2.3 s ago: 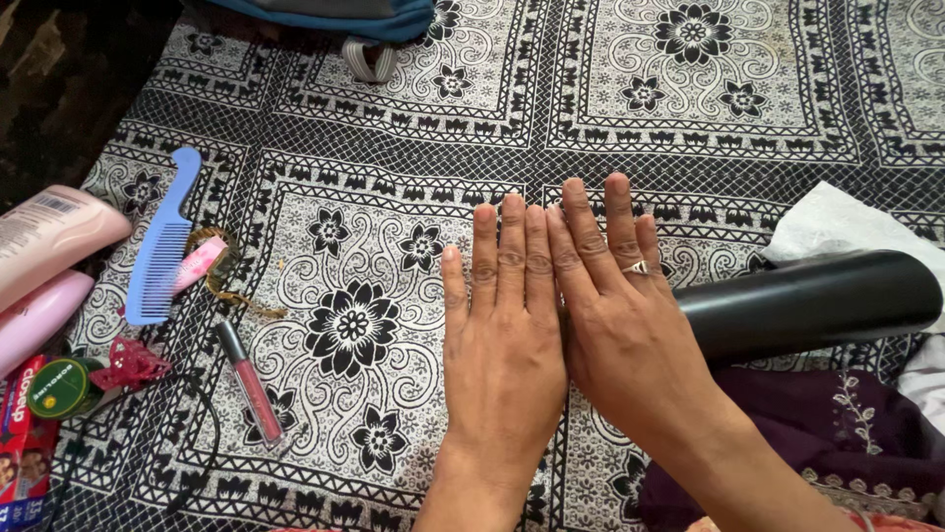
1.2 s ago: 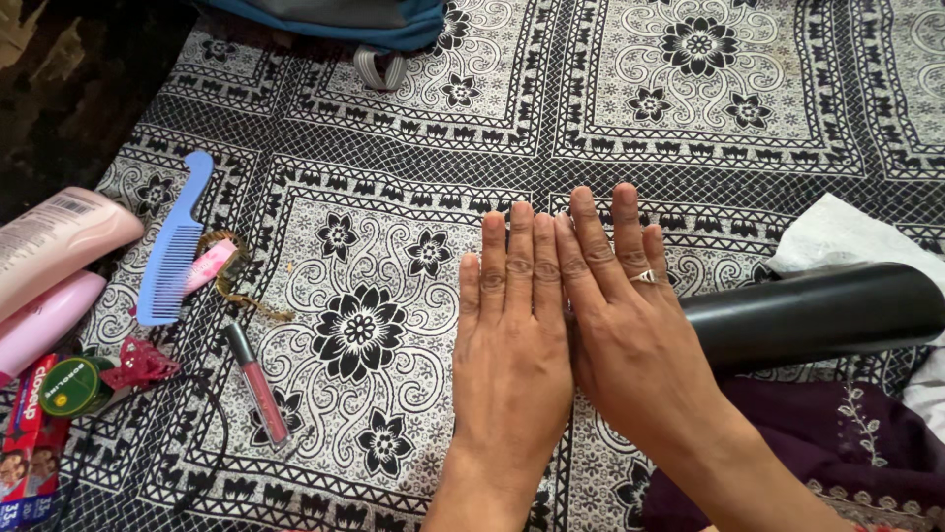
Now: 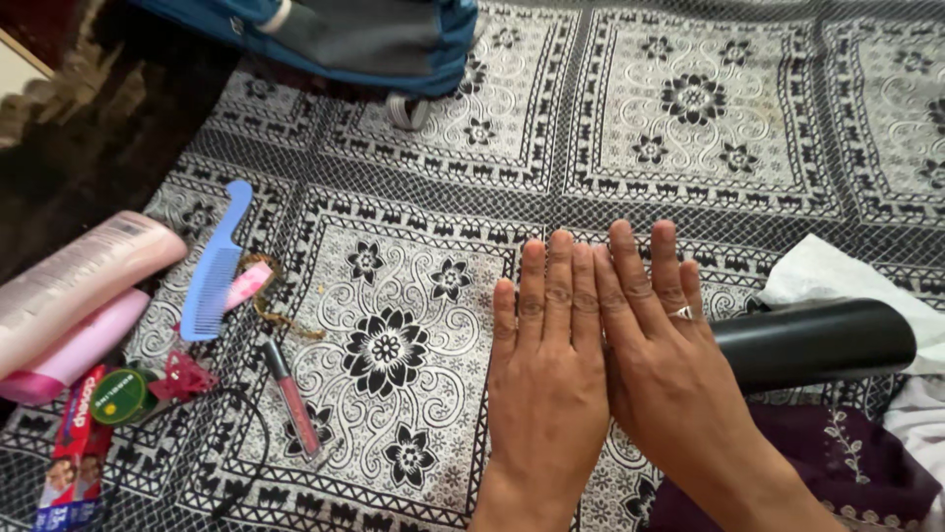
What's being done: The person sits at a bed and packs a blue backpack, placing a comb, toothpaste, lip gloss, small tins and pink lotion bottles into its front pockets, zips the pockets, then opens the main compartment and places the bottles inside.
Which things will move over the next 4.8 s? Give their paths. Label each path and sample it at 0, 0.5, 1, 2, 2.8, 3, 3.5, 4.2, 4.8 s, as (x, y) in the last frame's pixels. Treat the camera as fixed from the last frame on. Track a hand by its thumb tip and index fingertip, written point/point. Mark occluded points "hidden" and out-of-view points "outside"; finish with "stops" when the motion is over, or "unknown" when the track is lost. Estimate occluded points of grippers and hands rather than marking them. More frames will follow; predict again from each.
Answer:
blue backpack: (332, 37) (332, 37) (332, 37) (332, 37) (319, 61) (387, 125) (501, 224) (510, 219) (510, 219)
black steel water bottle: (797, 344) (797, 344) (797, 344) (797, 344) (797, 344) (797, 344) (797, 344) (843, 271) (505, 140)
left hand: (588, 326)/(582, 250) (488, 275)/(468, 184) (342, 160)/(321, 92) (308, 35)/(304, 10) (463, 169)/(455, 169) (533, 220)/(522, 219) (678, 292)/(652, 286) (689, 381)/(659, 273) (434, 282)/(334, 200)
right hand: (616, 340)/(601, 251) (522, 297)/(492, 186) (383, 181)/(346, 97) (379, 119)/(375, 61) (479, 212)/(472, 152) (540, 268)/(533, 190) (685, 413)/(672, 318) (756, 336)/(683, 268) (469, 224)/(359, 168)

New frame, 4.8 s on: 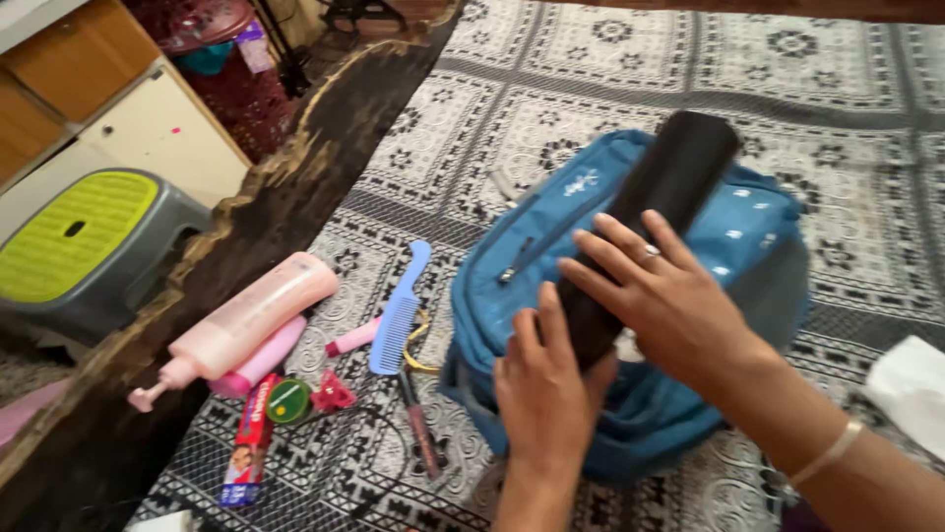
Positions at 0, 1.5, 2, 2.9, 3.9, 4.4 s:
blue backpack: (628, 296) (691, 318) (735, 364) (726, 344) (749, 345) (749, 345)
black steel water bottle: (647, 236) (404, 237) stops
left hand: (612, 357)/(547, 283) (591, 382)/(550, 358) (642, 463)/(600, 436) (640, 445)/(636, 420) (723, 467)/(706, 455) (692, 393)/(673, 392)
right hand: (645, 313)/(564, 259) (658, 467)/(604, 409) outside/(663, 501) (653, 488)/(666, 483) (723, 495)/(742, 489) (694, 481)/(716, 485)

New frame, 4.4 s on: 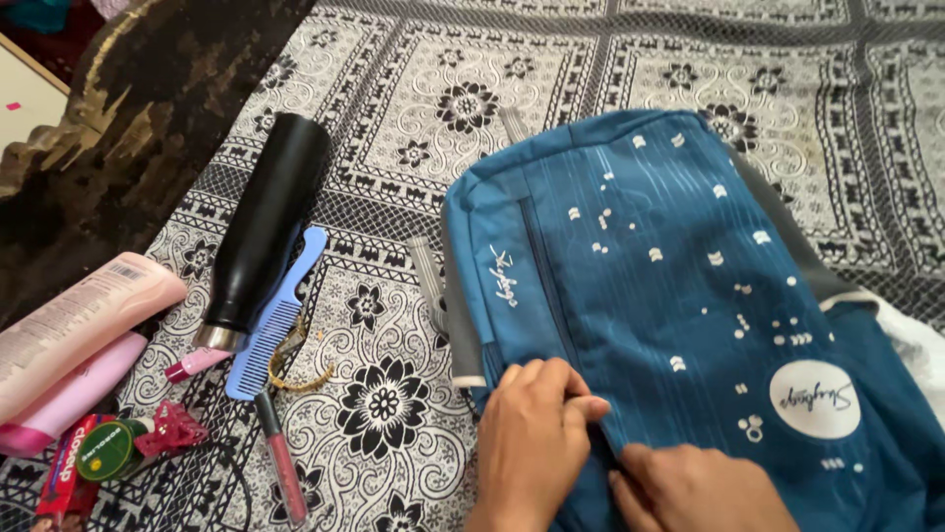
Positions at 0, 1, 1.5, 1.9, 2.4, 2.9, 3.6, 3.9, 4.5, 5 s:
blue backpack: (672, 318) (667, 307) (672, 301) (674, 302) (687, 311) (693, 316) (674, 317) (661, 369) stops
pink lip gloss tube with black cap: (281, 457) (281, 457) (281, 457) (281, 457) (281, 457) (281, 457) (281, 457) (281, 457) (268, 429) (387, 357)
left hand: (597, 394)/(575, 395) (534, 190)/(514, 203) (532, 161)/(512, 174) (529, 162)/(509, 173) (554, 309)/(558, 283) (581, 375)/(621, 323) (490, 406)/(482, 363) (306, 444)/(299, 436) (315, 476)/(258, 465) (405, 434)/(374, 388)
right hand: (617, 489)/(644, 487) (630, 479)/(632, 471) (622, 475)/(632, 473) (626, 473)/(604, 416) (641, 427)/(598, 356) (764, 351)/(703, 288) (573, 444)/(554, 369) (392, 529)/(353, 471) (331, 485)/(322, 473) (430, 447)/(408, 399)

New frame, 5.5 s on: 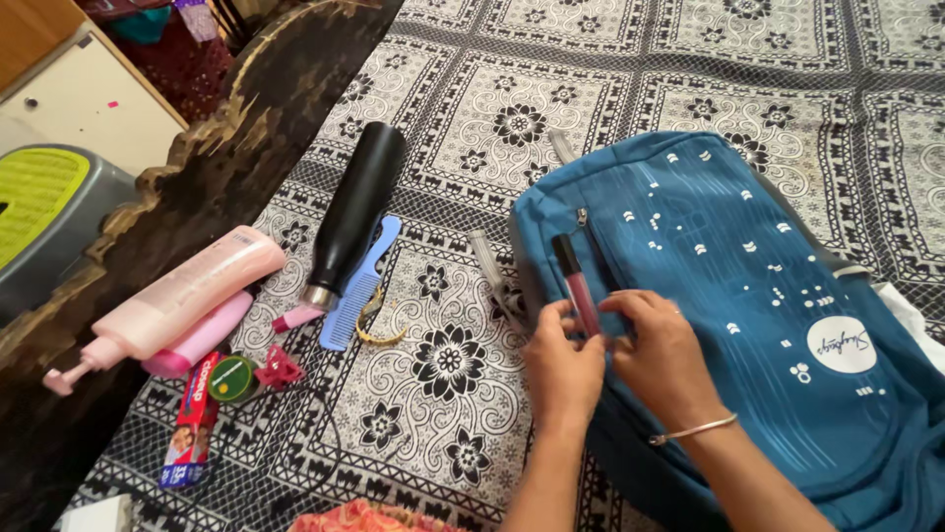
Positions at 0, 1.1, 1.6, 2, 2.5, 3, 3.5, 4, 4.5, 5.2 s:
blue backpack: (716, 318) (711, 315) (708, 321) (711, 325) (698, 293) (698, 293) (698, 293) (698, 293) (698, 293) (723, 315)
pink lip gloss tube with black cap: (579, 291) (631, 317) hidden hidden hidden hidden hidden hidden hidden hidden
red hair claw clip: (278, 368) (278, 368) (278, 368) (278, 368) (278, 368) (278, 368) (288, 365) (299, 362) (408, 316) (577, 316)
left hand: (599, 338)/(570, 304) (646, 360)/(625, 331) (639, 268)/(629, 257) (618, 272)/(608, 250) (528, 303)/(516, 270) (318, 340)/(305, 315) (240, 373)/(229, 364) (261, 374)/(241, 356) (384, 334)/(368, 308) (570, 329)/(560, 299)
right hand: (622, 338)/(607, 302) (674, 315)/(687, 292) (678, 316)/(687, 298) (655, 300)/(652, 265) (539, 325)/(523, 284) (346, 369)/(310, 327) (246, 406)/(217, 361) (264, 400)/(239, 361) (381, 352)/(354, 312) (619, 335)/(613, 295)

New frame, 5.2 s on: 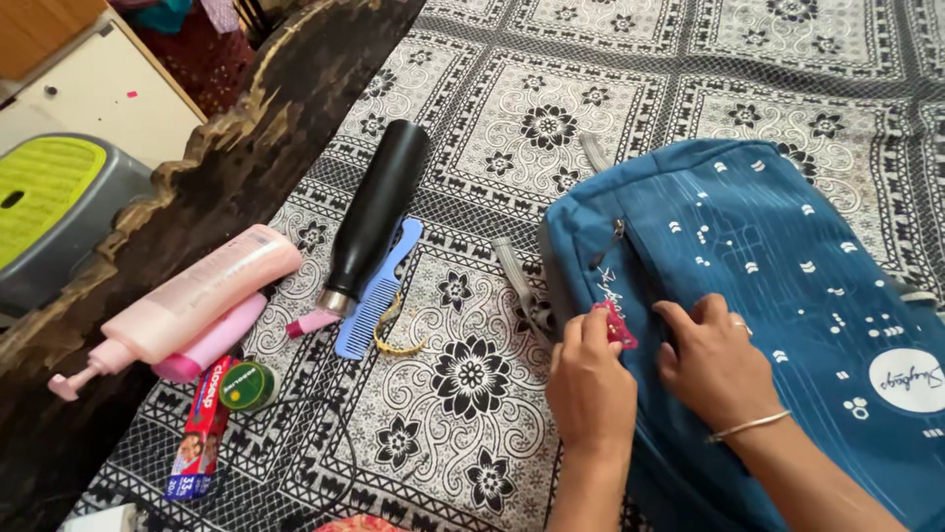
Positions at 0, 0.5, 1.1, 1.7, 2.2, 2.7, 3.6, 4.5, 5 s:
blue backpack: (753, 325) (742, 322) (741, 329) (739, 327) (749, 330) (729, 302) stops
red hair claw clip: (614, 325) (655, 319) hidden hidden hidden hidden hidden hidden hidden
small green round tin: (245, 386) (245, 386) (245, 386) (245, 386) (245, 386) (245, 386) (234, 377) (388, 356) (508, 367)
left hand: (616, 341)/(605, 308) (659, 336)/(649, 305) (701, 313)/(686, 273) (711, 328)/(721, 317) (630, 297)/(624, 284) (404, 343)/(376, 300) (228, 390)/(206, 371) (347, 353)/(326, 345) (505, 380)/(462, 335)
right hand: (664, 348)/(659, 306) (695, 335)/(688, 308) (700, 336)/(682, 295) (712, 336)/(677, 289) (648, 327)/(627, 280) (427, 376)/(382, 313) (245, 434)/(210, 380) (371, 409)/(332, 335) (515, 404)/(493, 340)

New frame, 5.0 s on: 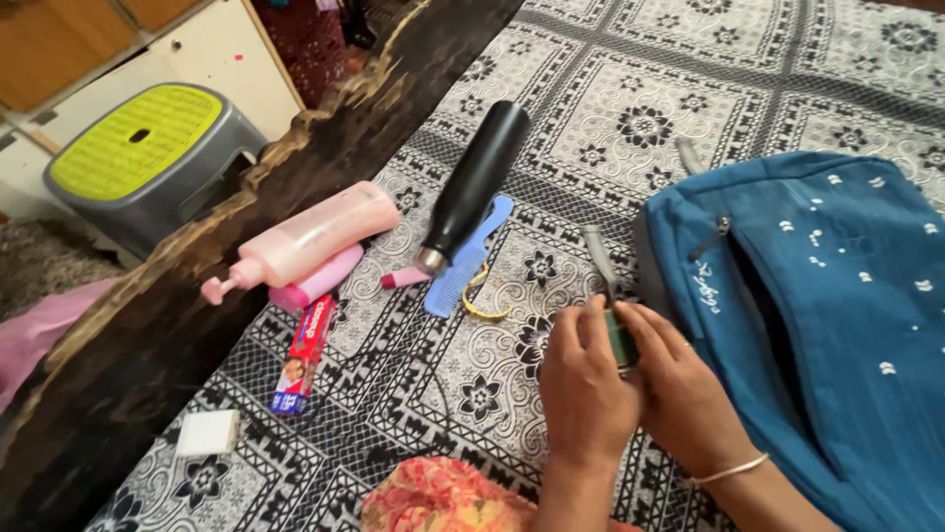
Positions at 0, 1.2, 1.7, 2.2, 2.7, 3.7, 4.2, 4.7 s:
blue backpack: (820, 332) (820, 332) (820, 332) (848, 312) (851, 320) (843, 303) (848, 296) (844, 290)
small green round tin: (619, 340) (704, 345) (722, 359) (742, 354) (790, 364) (808, 326) hidden hidden
left hand: (636, 344)/(599, 295) (735, 355)/(692, 300) (740, 375)/(709, 316) (754, 382)/(726, 316) (798, 387)/(778, 321) (845, 352)/(833, 346) (863, 377)/(860, 333) (803, 383)/(799, 336)
right hand: (634, 371)/(624, 305) (716, 378)/(726, 310) (734, 397)/(749, 324) (735, 400)/(804, 321) (824, 435)/(868, 347) (787, 414)/(837, 357) (791, 405)/(843, 346) (789, 381)/(798, 329)

